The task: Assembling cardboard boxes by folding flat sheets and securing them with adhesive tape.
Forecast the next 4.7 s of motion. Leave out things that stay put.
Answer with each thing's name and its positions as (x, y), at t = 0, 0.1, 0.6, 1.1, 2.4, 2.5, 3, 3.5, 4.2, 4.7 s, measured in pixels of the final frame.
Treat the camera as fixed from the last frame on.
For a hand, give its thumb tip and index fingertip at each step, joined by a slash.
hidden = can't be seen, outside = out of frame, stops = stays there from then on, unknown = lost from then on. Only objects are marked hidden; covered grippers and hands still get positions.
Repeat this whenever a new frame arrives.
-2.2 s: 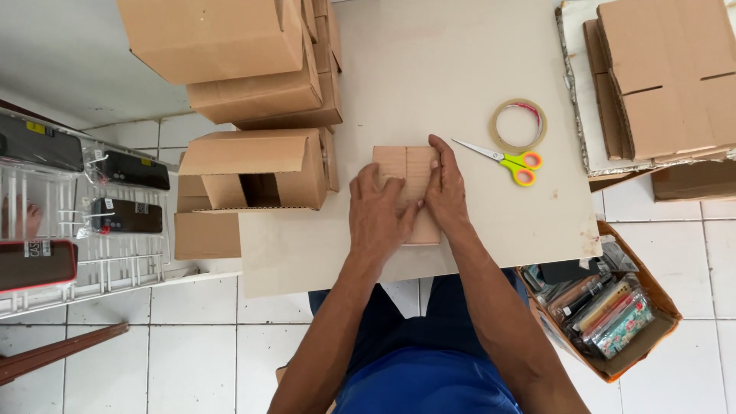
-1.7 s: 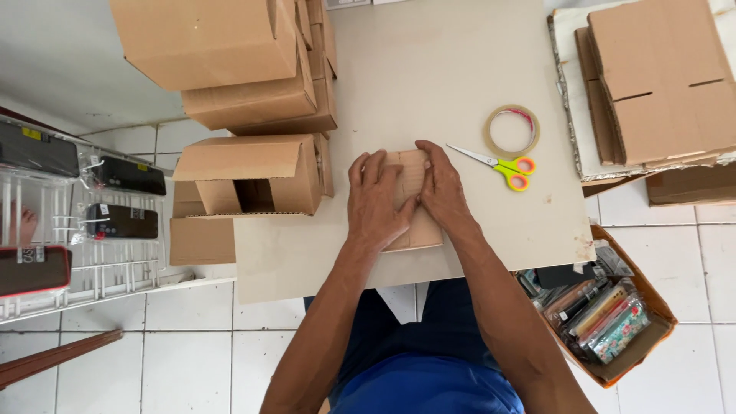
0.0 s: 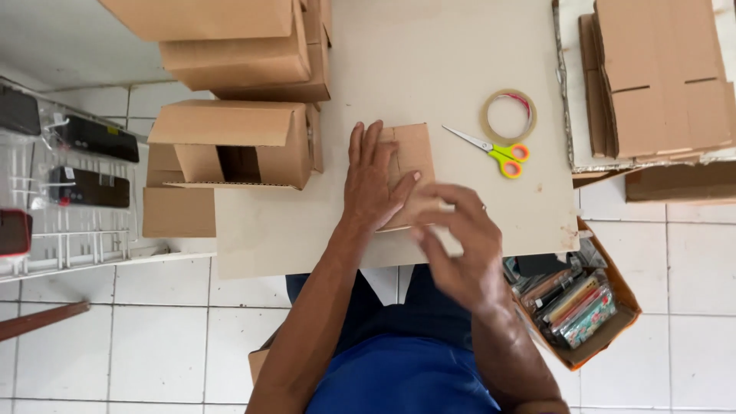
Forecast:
small cardboard box: (403, 176) (400, 174) (399, 177) (397, 175) (396, 172) (395, 172) (403, 173) (415, 184) (417, 202) (417, 202)
roll of clear tape: (507, 116) (507, 116) (507, 116) (507, 116) (507, 116) (507, 116) (508, 113) (509, 95) (495, 182) (473, 236)
left hand: (417, 174)/(397, 149) (417, 175)/(396, 148) (416, 174)/(391, 131) (414, 167)/(391, 128) (414, 163)/(398, 127) (414, 164)/(398, 127) (417, 165)/(400, 124) (429, 170)/(412, 130) (435, 216)/(437, 166) (441, 231)/(451, 202)
right hand: (414, 233)/(415, 227) (420, 217)/(422, 203) (414, 221)/(409, 215) (407, 221)/(404, 215) (408, 226)/(404, 216) (423, 212)/(419, 205) (496, 129)/(496, 118) (501, 116)/(502, 107) (565, 218)/(537, 209) (528, 254)/(524, 202)

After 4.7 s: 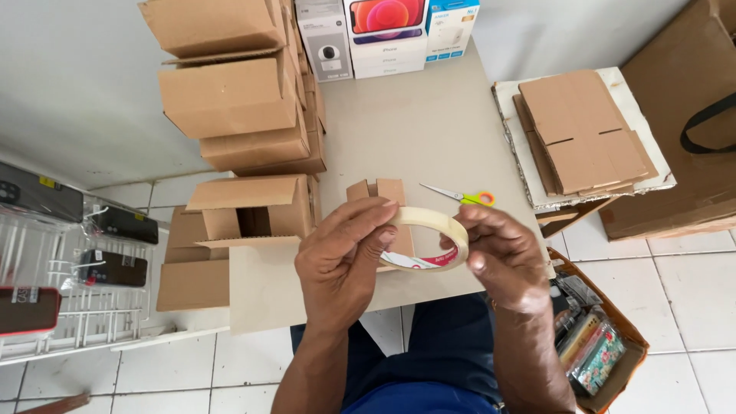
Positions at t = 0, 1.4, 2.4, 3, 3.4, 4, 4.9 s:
roll of clear tape: (421, 239) (403, 245) (401, 251) (407, 269) (406, 267) (407, 275) (388, 279)
left hand: (391, 230)/(393, 209) (429, 301)/(393, 194) (434, 275)/(423, 226) (436, 281)/(425, 233) (434, 286)/(431, 229) (433, 295)/(429, 229) (423, 299)/(412, 229)
right hand: (471, 256)/(462, 218) (425, 237)/(424, 240) (427, 214)/(425, 219) (434, 223)/(433, 224) (430, 221)/(428, 225) (447, 190)/(448, 165) (487, 212)/(485, 193)

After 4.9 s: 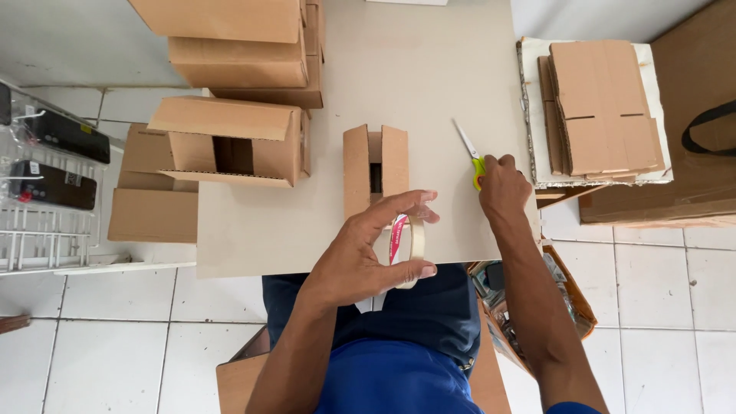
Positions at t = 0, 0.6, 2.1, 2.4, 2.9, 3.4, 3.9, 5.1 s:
roll of clear tape: (406, 250) (383, 256) (397, 248) (400, 249) (402, 252) (405, 255) (404, 261) (412, 264)
green and orange scissors: (476, 160) (483, 161) (466, 218) (466, 218) (466, 220) (470, 227) (476, 181) (462, 174)
left hand: (434, 273)/(434, 194) (409, 270)/(402, 195) (418, 252)/(420, 197) (422, 254)/(425, 202) (424, 258)/(425, 224) (425, 260)/(430, 206) (427, 271)/(427, 203) (437, 277)/(435, 202)
right hand: (484, 182)/(487, 161) (488, 186)/(482, 165) (497, 237)/(464, 218) (492, 237)/(463, 219) (491, 235)/(465, 222) (489, 236)/(467, 228) (489, 198)/(490, 193) (448, 206)/(449, 202)

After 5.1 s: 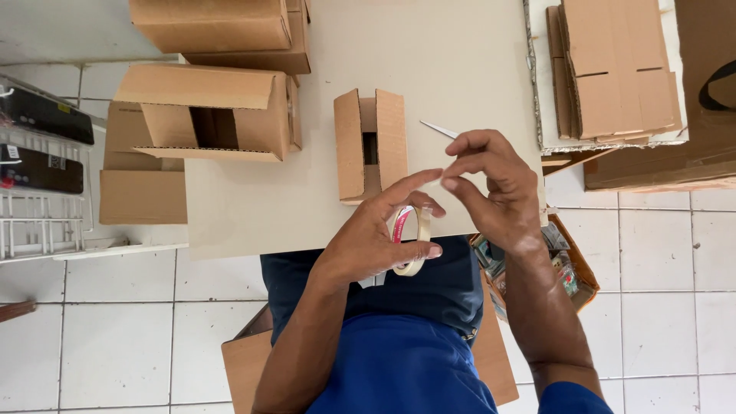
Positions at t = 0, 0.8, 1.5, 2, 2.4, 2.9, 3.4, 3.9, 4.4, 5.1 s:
small cardboard box: (371, 145) (371, 145) (374, 146) (376, 149) (378, 152) (377, 155) (381, 156) (387, 161) (379, 168) (377, 178)
roll of clear tape: (411, 239) (447, 199) (471, 187) stops
left hand: (437, 252)/(435, 171) (407, 192)/(378, 138) (390, 157)/(360, 119) (390, 157)/(373, 132) (364, 146)/(365, 126) (368, 158)/(355, 124) (378, 158)/(350, 118) (387, 163)/(365, 113) (377, 172)/(365, 134) (374, 182)/(385, 149)
right hand: (449, 176)/(449, 171) (429, 237)/(459, 217) (457, 210)/(474, 191) (406, 167)/(440, 134) (399, 166)/(433, 124) (406, 160)/(426, 118) (408, 156)/(420, 115) (405, 170)/(428, 130) (394, 188)/(430, 152) (409, 170)/(434, 128)

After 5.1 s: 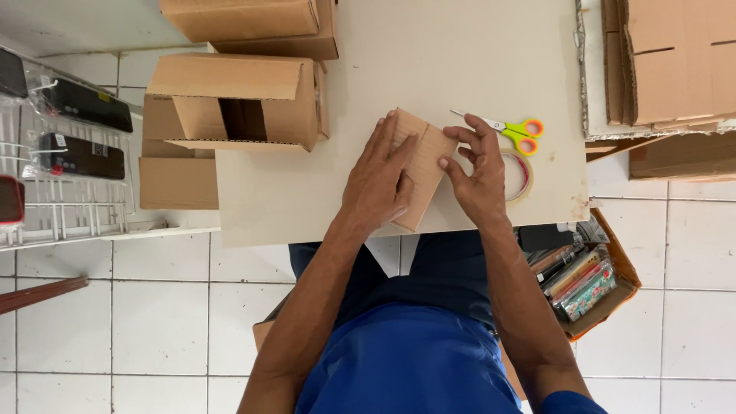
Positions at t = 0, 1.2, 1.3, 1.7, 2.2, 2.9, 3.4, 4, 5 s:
small cardboard box: (406, 169) (387, 177) stops
left hand: (402, 174)/(414, 139) (414, 209)/(415, 161) (414, 207)/(415, 161) (411, 207)/(414, 163) (420, 202)/(417, 147) (416, 202)/(418, 150) (416, 202)/(424, 150) (416, 201)/(423, 149) (417, 200)/(429, 152)
right hand: (439, 160)/(468, 116) (460, 159)/(454, 155) (457, 157)/(449, 155) (450, 152)/(441, 151) (452, 149)/(441, 149) (454, 152)/(441, 152) stops

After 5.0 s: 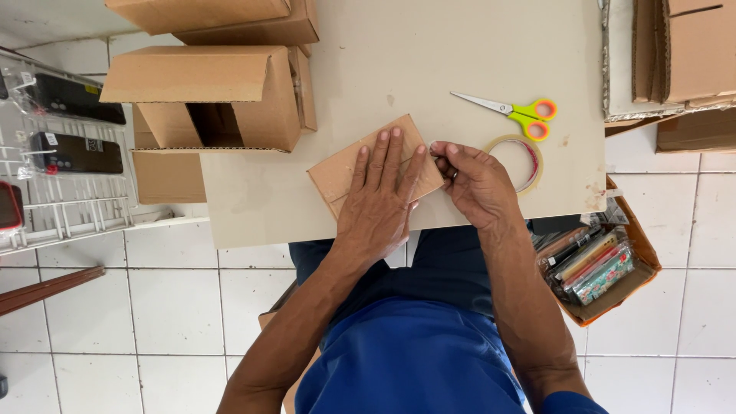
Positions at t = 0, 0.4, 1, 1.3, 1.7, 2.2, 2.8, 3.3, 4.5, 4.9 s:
small cardboard box: (376, 170) (376, 170) (377, 171) (377, 171) (376, 172) (377, 173) (382, 172) (380, 159) (395, 142) (396, 145)
roll of clear tape: (514, 164) (514, 164) (514, 164) (514, 164) (514, 164) (514, 164) (514, 164) (514, 164) (508, 164) (495, 189)
left hand: (412, 198)/(423, 147) (412, 198)/(423, 148) (413, 199)/(423, 149) (412, 200)/(423, 149) (412, 200)/(423, 150) (415, 202)/(421, 149) (357, 195)/(351, 160) (380, 229)/(382, 199) (430, 198)/(428, 174) (422, 196)/(415, 169)
right hand: (448, 147)/(434, 145) (448, 146)/(435, 146) (433, 143)/(431, 149) (431, 145)/(431, 149) (445, 147)/(440, 138) (433, 152)/(427, 142) (407, 200)/(445, 167) (422, 136)/(423, 128) (494, 195)/(498, 185) (507, 225)/(502, 214)

